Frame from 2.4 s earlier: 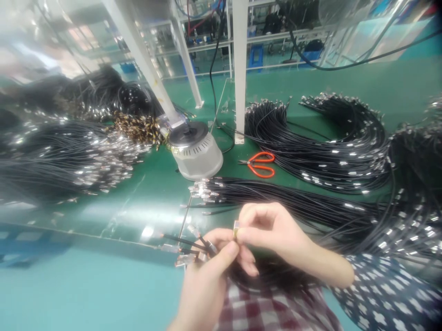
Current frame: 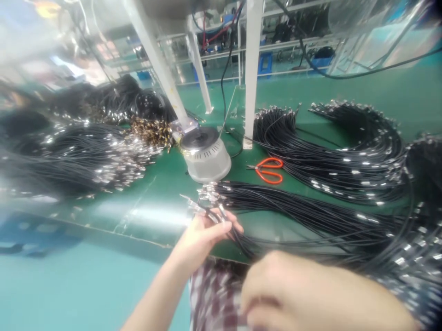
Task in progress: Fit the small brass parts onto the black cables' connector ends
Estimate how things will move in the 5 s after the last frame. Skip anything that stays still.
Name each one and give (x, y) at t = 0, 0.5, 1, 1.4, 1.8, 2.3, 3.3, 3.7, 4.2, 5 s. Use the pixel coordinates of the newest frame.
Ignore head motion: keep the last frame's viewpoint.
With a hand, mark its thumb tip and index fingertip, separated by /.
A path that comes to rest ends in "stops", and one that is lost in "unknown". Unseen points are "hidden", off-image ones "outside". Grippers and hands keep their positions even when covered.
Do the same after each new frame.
bunch of black cables with metal connectors: (220, 219) (214, 235) (216, 240) (214, 238) (212, 240) (213, 240) (215, 238) (220, 242) (213, 244) (217, 253)
single black cable with metal connector: hidden (235, 223) (240, 231) (239, 232) (237, 231) (237, 231) (236, 226) (240, 232) (232, 233) (251, 242)
small brass-yellow foil strip: hidden hidden hidden hidden hidden hidden (260, 239) (254, 236) (248, 234) (251, 238)
small brass-yellow foil strip: hidden hidden hidden hidden hidden hidden (262, 228) (266, 218) (270, 207) (263, 204)
left hand: (234, 224)/(234, 220) (242, 233)/(244, 237) (249, 238)/(244, 246) (246, 237)/(239, 248) (243, 240)/(241, 246) (241, 240)/(240, 246) (249, 233)/(249, 232) (259, 240)/(252, 245) (250, 236)/(247, 238) (258, 245)/(256, 260)
right hand: (253, 311)/(256, 325) (228, 207)/(225, 210) (235, 210)/(230, 218) (215, 167)/(216, 167) (189, 152)/(189, 157) unknown

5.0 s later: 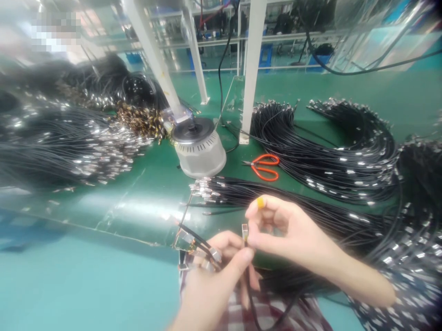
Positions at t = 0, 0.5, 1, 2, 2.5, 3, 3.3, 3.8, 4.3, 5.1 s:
bunch of black cables with metal connectors: (209, 255) (209, 256) (209, 256) (205, 248) (205, 246) (204, 247) (204, 247) (204, 246) (204, 245) (203, 238)
single black cable with metal connector: (246, 243) (247, 243) (247, 244) (240, 240) (242, 241) (239, 238) (237, 237) (239, 239) (237, 238) (231, 230)
small brass-yellow foil strip: (246, 239) (247, 239) (247, 239) (244, 234) (243, 233) (240, 232) (237, 230) (239, 235) (237, 233) (231, 223)
small brass-yellow foil strip: (260, 202) (261, 202) (261, 201) (264, 198) (269, 196) (266, 196) (260, 198) (265, 198) (260, 198) (256, 197)
left hand: (253, 246)/(250, 261) (254, 246)/(251, 262) (253, 246)/(250, 262) (240, 233)/(248, 251) (247, 247)/(241, 252) (241, 239)/(243, 249) (239, 238)/(241, 250) (243, 240)/(237, 246) (239, 236)/(241, 246) (232, 226)/(237, 238)
right hand: (247, 239)/(249, 222) (248, 238)/(250, 221) (248, 239)/(251, 222) (247, 236)/(251, 215) (249, 234)/(255, 211) (245, 229)/(255, 210) (238, 230)/(250, 210) (242, 234)/(257, 217) (236, 231)/(251, 212) (239, 215)/(244, 208)

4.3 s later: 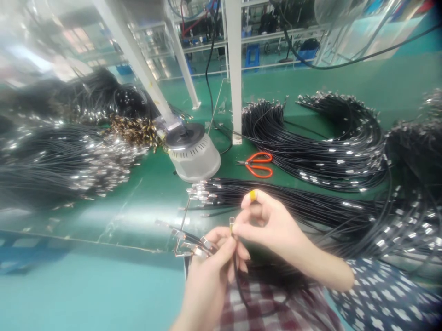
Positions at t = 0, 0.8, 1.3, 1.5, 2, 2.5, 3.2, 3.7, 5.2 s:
bunch of black cables with metal connectors: (202, 246) (201, 240) (198, 265) (197, 272) (203, 226) (219, 250) (215, 241) (221, 243) (215, 245)
single black cable with metal connector: hidden hidden hidden hidden hidden (229, 198) (248, 237) (253, 237) (244, 235)
small brass-yellow foil strip: (233, 232) (227, 222) hidden hidden hidden hidden hidden hidden hidden
small brass-yellow foil strip: (253, 196) (249, 195) (260, 193) (261, 191) (262, 191) (255, 176) (255, 207) (265, 246) (260, 220)
left hand: (236, 235)/(238, 244) (229, 226)/(234, 237) (245, 291)/(256, 268) (235, 322)/(255, 284) (233, 229)/(243, 234) (263, 257)/(268, 258) (253, 236)/(249, 240) (262, 240)/(258, 235) (250, 236)/(249, 241)
right hand: (231, 230)/(245, 210) (234, 214)/(238, 206) (245, 208)/(250, 206) (246, 208)/(250, 205) (247, 208)/(251, 204) (234, 205)/(243, 191) (248, 251)/(241, 215) (258, 238)/(276, 272) (258, 228)/(265, 210)

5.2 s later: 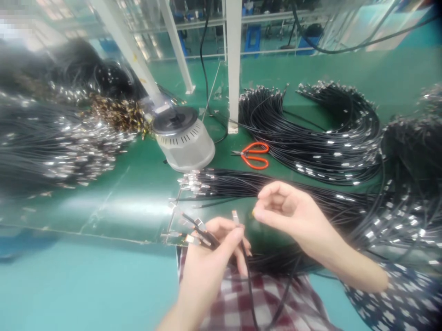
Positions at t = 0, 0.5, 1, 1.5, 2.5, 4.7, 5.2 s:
bunch of black cables with metal connectors: (206, 237) (205, 236) (205, 236) (205, 236) (203, 235) (205, 221) (199, 217)
small brass-yellow foil strip: (254, 212) (241, 225) (238, 223) (238, 224) (235, 223) hidden hidden
left hand: (243, 229)/(241, 233) (244, 230)/(241, 240) (244, 231)/(240, 242) (244, 230)/(241, 242) (241, 226)/(239, 236) (222, 228)/(230, 228) (229, 235)/(231, 239)
right hand: (252, 220)/(260, 202) (242, 225)/(252, 210) (240, 224)/(253, 212) (239, 221)/(252, 212) (238, 218)/(254, 207) unknown

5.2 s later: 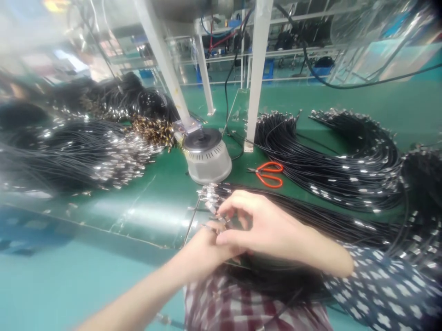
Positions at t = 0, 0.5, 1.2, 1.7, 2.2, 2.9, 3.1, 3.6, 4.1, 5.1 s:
bunch of black cables with metal connectors: (220, 226) (222, 226) (210, 238) (211, 237) (211, 234) (210, 235) (210, 234) (213, 238) (218, 246) (216, 250)
single black cable with metal connector: hidden (247, 225) (231, 227) (231, 226) (231, 225) (230, 225) (230, 225) (230, 228) (233, 237) (242, 237)
small brass-yellow foil strip: hidden hidden hidden hidden hidden hidden hidden (259, 239) (262, 223) (254, 232)
left hand: (247, 247)/(249, 251) (247, 224)/(249, 229) (237, 230)/(237, 235) (235, 229)/(236, 233) (234, 228)/(235, 234) (234, 228)/(235, 234) (233, 229)/(234, 234) (241, 231)/(244, 234) (258, 249)/(253, 253) (250, 240)/(248, 245)
right hand: (221, 235)/(221, 220) (235, 212)/(240, 214) (198, 145)/(197, 143) (190, 162)/(194, 145) (189, 157)/(188, 149) (186, 151)/(191, 155) (197, 140)/(202, 143) (259, 238)/(271, 222) (259, 225)/(267, 222) (257, 235)/(258, 216)

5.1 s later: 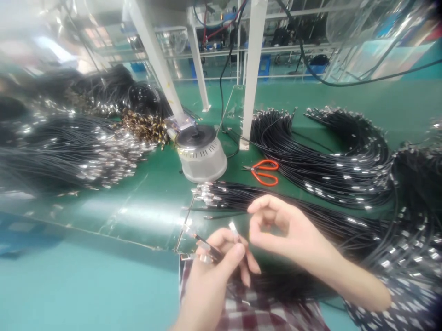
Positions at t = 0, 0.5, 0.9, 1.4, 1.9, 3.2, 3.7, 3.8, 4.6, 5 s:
bunch of black cables with metal connectors: (210, 252) (211, 254) (212, 255) (210, 257) (207, 255) (209, 250) (208, 251) (208, 252) (209, 247) (222, 269)
single black cable with metal connector: (237, 237) (243, 241) (244, 242) (245, 244) (241, 244) (238, 241) (238, 243) (237, 242) (234, 244) hidden
small brass-yellow foil strip: (249, 233) (244, 239) (245, 240) (245, 241) (244, 240) (238, 238) (238, 239) (237, 238) (233, 239) hidden
left hand: (245, 240)/(243, 246) (250, 248)/(253, 254) (251, 248)/(254, 255) (250, 249)/(254, 254) (241, 238)/(248, 257) (246, 243)/(237, 247) (246, 242)/(241, 250) (245, 240)/(242, 250) (238, 240)/(242, 257) (260, 279)/(276, 296)
right hand: (252, 235)/(253, 216) (247, 239)/(246, 216) (248, 241)/(249, 215) (246, 244)/(247, 218) (247, 242)/(247, 217) (241, 237)/(258, 220) (241, 240)/(252, 216) (240, 240)/(251, 214) (241, 221)/(247, 206) (250, 217)/(256, 207)

